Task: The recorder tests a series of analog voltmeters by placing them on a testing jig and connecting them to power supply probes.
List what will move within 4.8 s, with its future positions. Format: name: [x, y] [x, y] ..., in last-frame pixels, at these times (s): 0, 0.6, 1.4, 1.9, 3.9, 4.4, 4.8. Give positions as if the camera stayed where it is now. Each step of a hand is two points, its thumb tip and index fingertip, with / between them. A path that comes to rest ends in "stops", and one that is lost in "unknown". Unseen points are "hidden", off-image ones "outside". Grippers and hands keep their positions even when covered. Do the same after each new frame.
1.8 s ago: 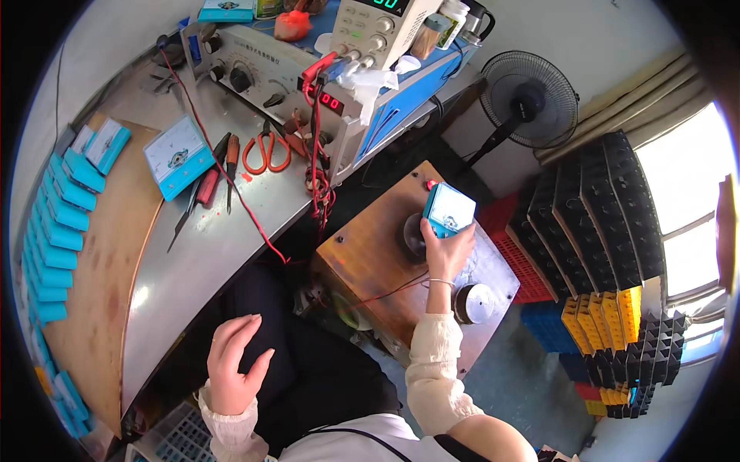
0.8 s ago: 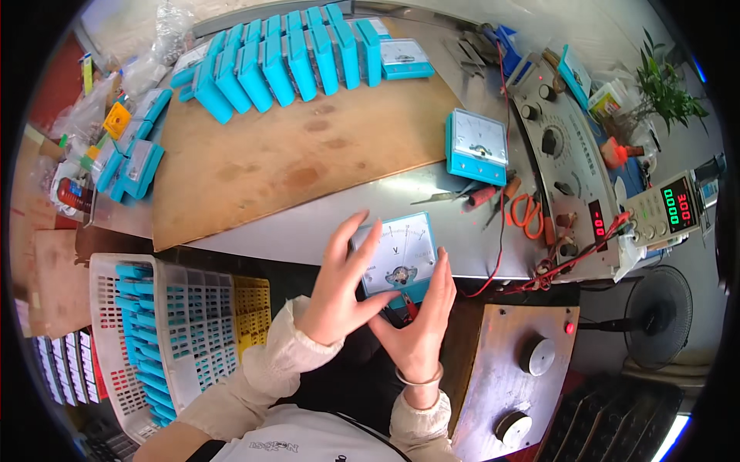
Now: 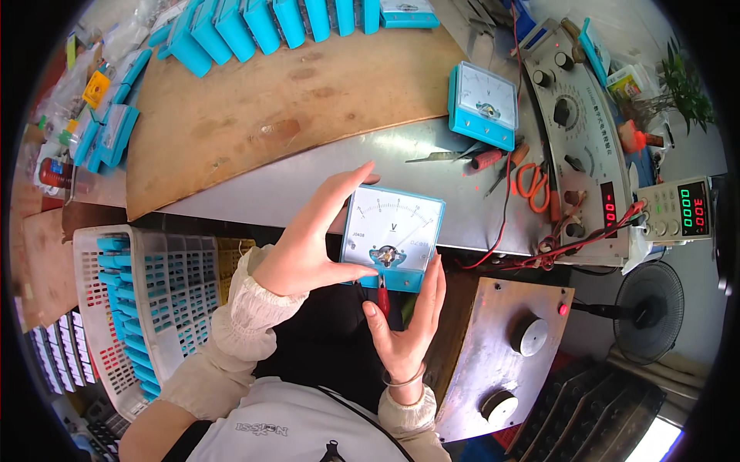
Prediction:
turquoise analog voltmeter: [391, 237] [394, 238] [409, 281] [333, 201] hidden hidden hidden
turquoise analog voltmeter: [188, 46] [188, 46] [188, 46] [188, 46] [165, 82] [167, 127] [368, 208]
red alligator clip lead: [383, 298] [401, 295] [398, 337] hidden [442, 335] [409, 318] [400, 294]
black alligator clip lead: [361, 293] [373, 298] [380, 341] [360, 284] [431, 324] [394, 306] [379, 280]
left hand: [373, 278]/[371, 170] [375, 274]/[375, 174] [393, 299]/[398, 217] [317, 274]/[255, 194] [186, 84]/[185, 59] [178, 130]/[160, 96] [341, 276]/[322, 187]
right hand: [362, 303]/[442, 256] [388, 303]/[429, 288] [389, 337]/[414, 325] [378, 307]/[394, 301] [407, 310]/[416, 301] [396, 313]/[403, 303] [375, 322]/[390, 315]

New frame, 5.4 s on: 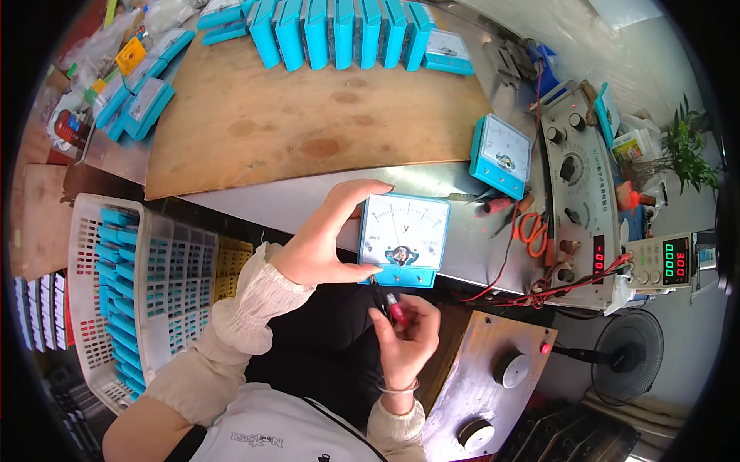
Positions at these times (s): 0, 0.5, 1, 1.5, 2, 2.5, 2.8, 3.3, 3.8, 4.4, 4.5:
turquoise analog voltmeter: [401, 239] [396, 239] [397, 245] [398, 245] [519, 392] [515, 375] [486, 355] [413, 276] [412, 272] [418, 275] [417, 275]
red alligator clip lead: [395, 311] [399, 299] [389, 304] [392, 301] hidden hidden hidden [416, 336] [399, 328] [402, 333] [405, 334]
right hand: [362, 302]/[387, 295] [400, 311]/[414, 315] [383, 318]/[401, 308] [403, 291]/[453, 280] [436, 362]/[494, 372] [505, 361]/[521, 388] [499, 351]/[530, 377] [387, 335]/[467, 303] [392, 328]/[452, 307] [388, 327]/[420, 323] [388, 331]/[409, 330]

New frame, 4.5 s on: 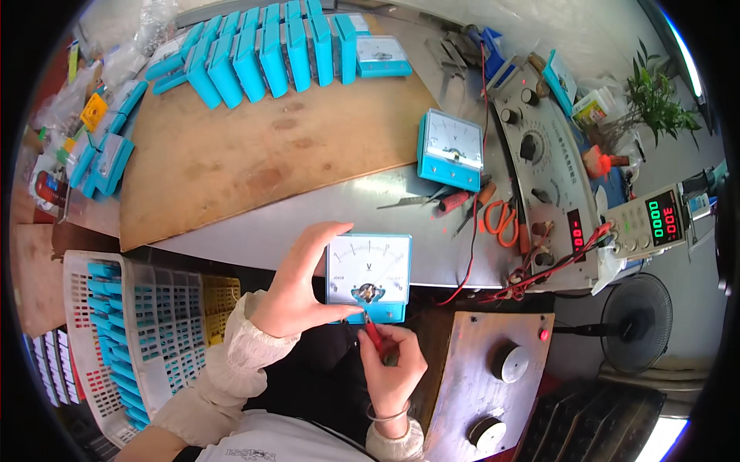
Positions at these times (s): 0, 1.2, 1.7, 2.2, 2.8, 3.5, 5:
turquoise analog voltmeter: [368, 277] [371, 280] [371, 280] [371, 279] [391, 282] [514, 416] [512, 425]
red alligator clip lead: [373, 335] [384, 346] [377, 340] [377, 339] hidden hidden hidden
left hand: [353, 308]/[348, 225] [358, 315]/[353, 235] [361, 314]/[355, 233] [359, 316]/[354, 231] [400, 402]/[379, 269] [488, 410]/[533, 397] [493, 393]/[541, 361]
right hand: [357, 336]/[376, 330] [374, 348]/[391, 344] [374, 342]/[386, 340] [406, 331]/[408, 331] [409, 347]/[421, 327] [444, 436]/[449, 436] [469, 418]/[491, 411]

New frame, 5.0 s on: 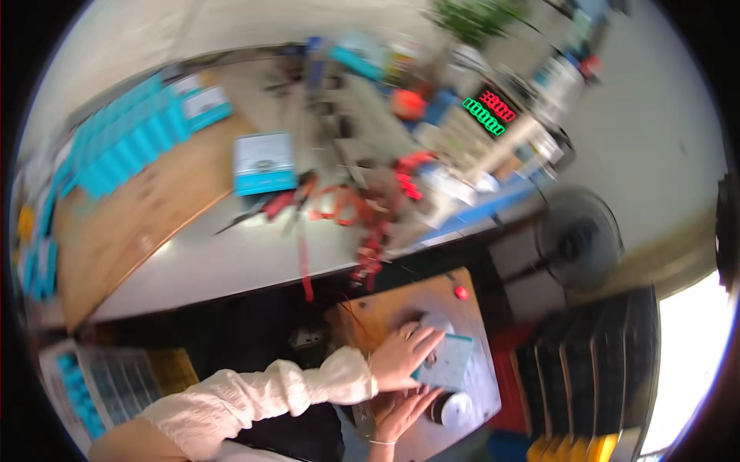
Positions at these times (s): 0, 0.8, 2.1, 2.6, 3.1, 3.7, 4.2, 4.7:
turquoise analog voltmeter: [444, 360] [232, 298] [242, 336] [250, 335] [331, 336] [470, 324] [275, 315] [235, 295]
red alligator clip lead: hidden [284, 342] [275, 390] [284, 388] hidden hidden hidden [263, 346]
black alligator clip lead: hidden [248, 351] [242, 391] [250, 390] hidden hidden hidden [236, 348]
left hand: [407, 341]/[432, 294] [259, 354]/[224, 297] [242, 370]/[215, 296] [247, 365]/[223, 291] [300, 373]/[275, 300] [208, 339]/[215, 353] [243, 356]/[216, 300] [245, 332]/[210, 267]
right hand: [403, 373]/[422, 359] [294, 359]/[319, 343] [271, 398]/[280, 383] [274, 387]/[282, 372] [278, 375]/[357, 329] [413, 312]/[464, 315] [314, 355]/[382, 332] [266, 350]/[294, 312]

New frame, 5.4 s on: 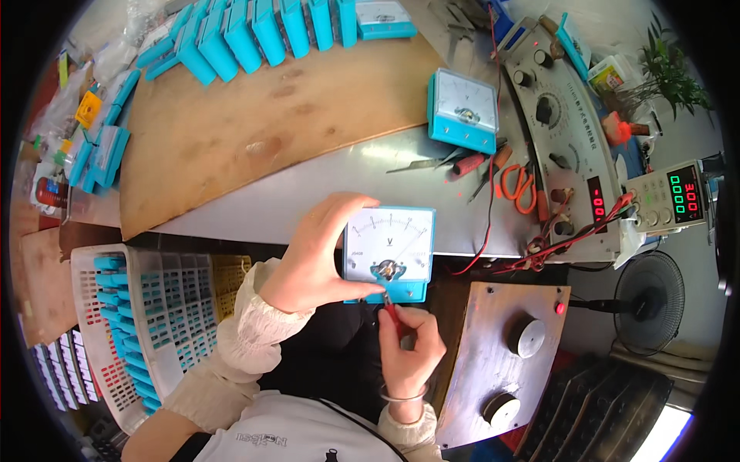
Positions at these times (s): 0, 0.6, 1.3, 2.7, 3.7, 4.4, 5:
turquoise analog voltmeter: [388, 253] [389, 254] [419, 250] hidden hidden hidden hidden
turquoise analog voltmeter: [195, 55] [195, 55] [195, 55] [195, 55] [240, 145] [282, 191] [320, 229]
red alligator clip lead: [393, 315] [387, 348] [412, 344] [373, 316] hidden [384, 307] [340, 309]
black alligator clip lead: [370, 316] [369, 322] [392, 327] [355, 304] hidden [365, 288] [320, 295]
left hand: [370, 293]/[373, 209] [380, 289]/[370, 210] [379, 262]/[362, 183] [78, 251]/[62, 244] [251, 143]/[247, 92] [222, 207]/[208, 130] [310, 263]/[275, 164]
right hand: [365, 318]/[387, 312] [364, 323]/[383, 311] [378, 321]/[391, 309] [372, 315]/[379, 307] [399, 311]/[408, 306] [363, 314]/[377, 310] [314, 295]/[329, 289]

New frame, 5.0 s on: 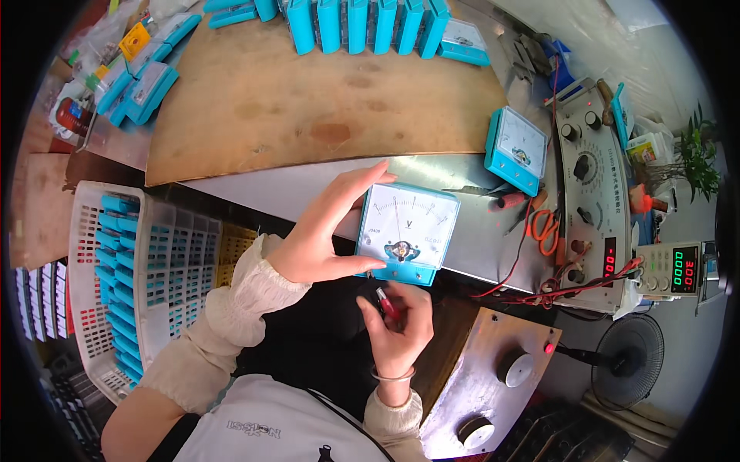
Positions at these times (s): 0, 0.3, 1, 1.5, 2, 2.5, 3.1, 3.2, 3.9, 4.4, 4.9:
turquoise analog voltmeter: [406, 232] [405, 233] [395, 237] [397, 236] [446, 306] [517, 374] [410, 259] [406, 244] [409, 261] [404, 264] [410, 267]
red alligator clip lead: [388, 308] [414, 307] [392, 297] [391, 297] hidden hidden hidden [416, 313] [400, 319] [407, 326] [417, 331]
black alligator clip lead: [372, 291] [374, 291] [370, 290] [368, 290] hidden hidden hidden hidden [386, 314] [393, 324] [397, 328]
left hand: [383, 261]/[388, 161] [378, 273]/[378, 168] [376, 270]/[383, 163] [372, 262]/[380, 146] [420, 347]/[471, 301] [401, 315]/[428, 297] [417, 335]/[452, 282] [410, 306]/[442, 244] [399, 297]/[437, 204] [401, 299]/[428, 213] [407, 296]/[429, 206]
right hand: [364, 290]/[384, 288] [395, 308]/[417, 305] [383, 301]/[405, 295] [387, 297]/[412, 289] [397, 341]/[484, 338] [505, 365]/[516, 396] [413, 322]/[485, 322] [387, 303]/[467, 282] [384, 319]/[458, 296] [400, 333]/[451, 327] [402, 323]/[420, 320]

